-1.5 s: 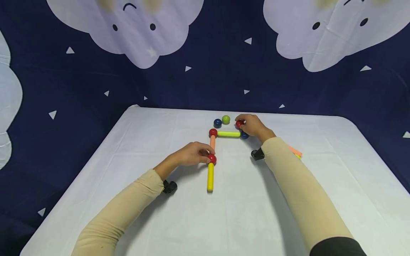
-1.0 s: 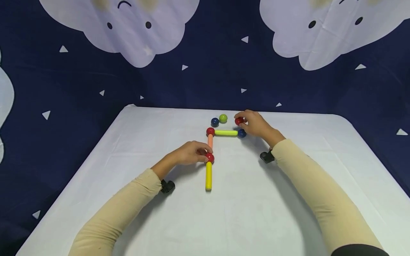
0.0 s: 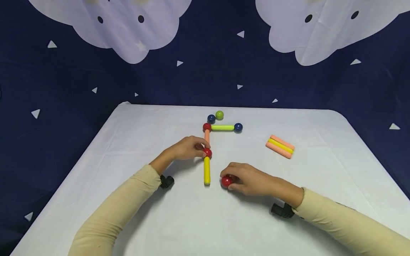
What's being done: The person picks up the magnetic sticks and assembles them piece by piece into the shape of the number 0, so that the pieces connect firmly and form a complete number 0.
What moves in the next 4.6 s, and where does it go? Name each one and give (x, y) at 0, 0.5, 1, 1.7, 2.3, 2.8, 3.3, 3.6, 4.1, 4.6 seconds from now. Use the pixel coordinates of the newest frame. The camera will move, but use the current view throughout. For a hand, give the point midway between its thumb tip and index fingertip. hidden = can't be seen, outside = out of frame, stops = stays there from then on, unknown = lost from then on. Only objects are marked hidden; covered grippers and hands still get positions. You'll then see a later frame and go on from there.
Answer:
red magnetic ball: (227, 181) (214, 192) (207, 190) stops
peach magnetic stick: (279, 150) (279, 150) (279, 150) (279, 150) (279, 150) (279, 150) (272, 146) (269, 147) (271, 151) (255, 165)
left hand: (208, 153) (208, 152) (208, 152) (208, 153) (208, 153) (208, 153) (206, 175) (208, 189) stops
right hand: (225, 183) (212, 194) (208, 193) (206, 193) (208, 175) (238, 154) (275, 149) (277, 152) (273, 152) (257, 165)

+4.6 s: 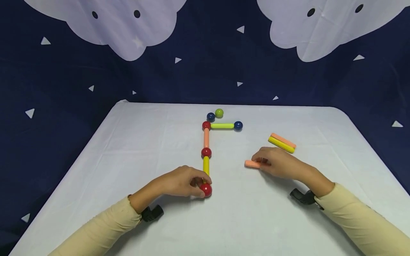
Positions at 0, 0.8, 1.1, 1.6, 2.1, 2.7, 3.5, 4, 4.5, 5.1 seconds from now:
peach magnetic stick: (256, 165) (228, 186) (225, 191) (224, 191) (228, 190) stops
green magnetic ball: (219, 113) (219, 113) (219, 113) (219, 113) (219, 113) (219, 113) (220, 115) (222, 117) (224, 110) (242, 139)
right hand: (258, 165) (229, 188) (225, 192) (223, 193) (222, 177) (224, 118) (223, 114) (223, 115) (222, 110) (242, 139)

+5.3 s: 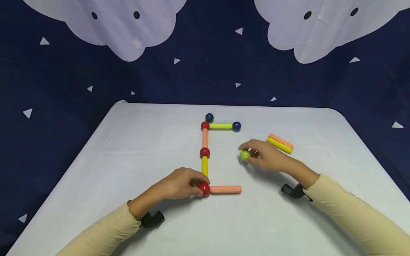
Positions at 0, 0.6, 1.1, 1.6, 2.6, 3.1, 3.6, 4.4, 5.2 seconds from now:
green magnetic ball: (245, 155) (262, 179) (254, 185) (248, 189) stops
yellow magnetic stick: (279, 145) (279, 145) (279, 145) (279, 145) (279, 145) (279, 145) (278, 147) (275, 152) (273, 156)
left hand: (207, 192) (206, 192) (206, 192) (207, 191) (200, 158) (204, 151) (206, 152) stops
right hand: (246, 155) (263, 180) (255, 186) (248, 190) (266, 159) (280, 146) (279, 146) (273, 148) (270, 152)

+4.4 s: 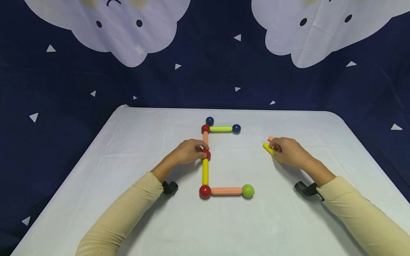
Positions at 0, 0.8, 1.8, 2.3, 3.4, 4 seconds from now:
yellow magnetic stick: (272, 151) (270, 156) (259, 159) (250, 161) (245, 170) (245, 173)
right hand: (273, 151) (269, 154) (256, 152) (249, 155) (244, 164) (246, 164)

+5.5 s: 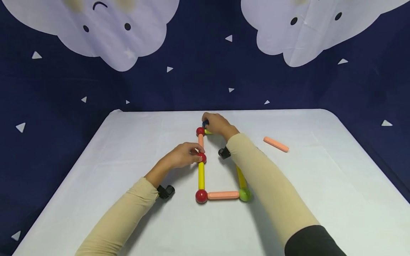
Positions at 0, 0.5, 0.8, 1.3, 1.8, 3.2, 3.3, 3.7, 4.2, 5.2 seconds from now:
dark blue magnetic ball: (206, 124) (208, 120) (229, 131) (240, 158) stops
peach magnetic stick: (276, 144) (276, 144) (276, 144) (276, 144) (276, 144) (244, 135) (242, 134) (240, 132) (236, 140) (235, 140)
right hand: (206, 124) (207, 120) (226, 134) (238, 161) (239, 166) (244, 129) (243, 127) (241, 124) (235, 132) (235, 132)

